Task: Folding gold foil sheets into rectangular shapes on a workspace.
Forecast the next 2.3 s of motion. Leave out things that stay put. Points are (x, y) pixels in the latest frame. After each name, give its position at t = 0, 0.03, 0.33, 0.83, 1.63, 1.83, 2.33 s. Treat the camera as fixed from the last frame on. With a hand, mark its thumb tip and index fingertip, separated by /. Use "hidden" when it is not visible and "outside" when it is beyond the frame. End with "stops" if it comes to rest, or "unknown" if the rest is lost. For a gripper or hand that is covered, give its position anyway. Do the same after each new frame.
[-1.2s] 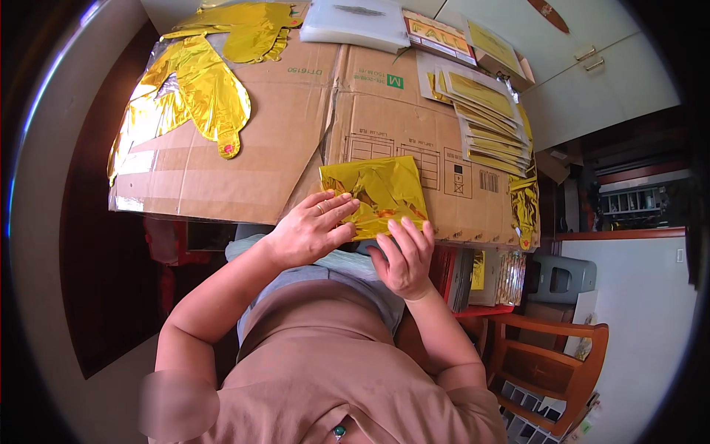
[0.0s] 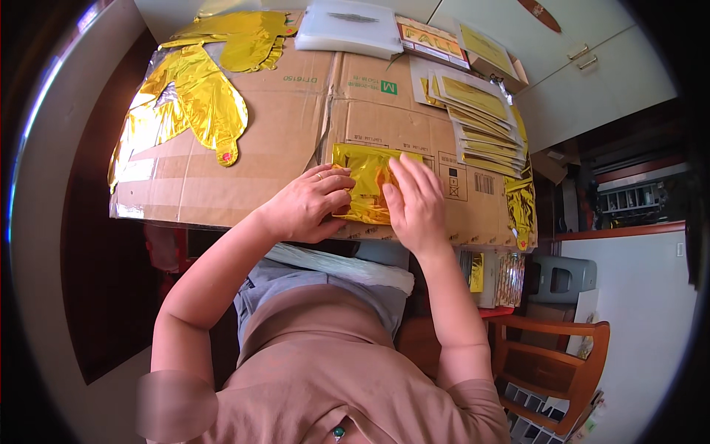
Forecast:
left hand: (340, 219)/(342, 206) (341, 221)/(342, 207) (343, 219)/(344, 204) (382, 204)/(377, 155) (372, 235)/(366, 160) (368, 232)/(365, 160) (388, 216)/(373, 156)

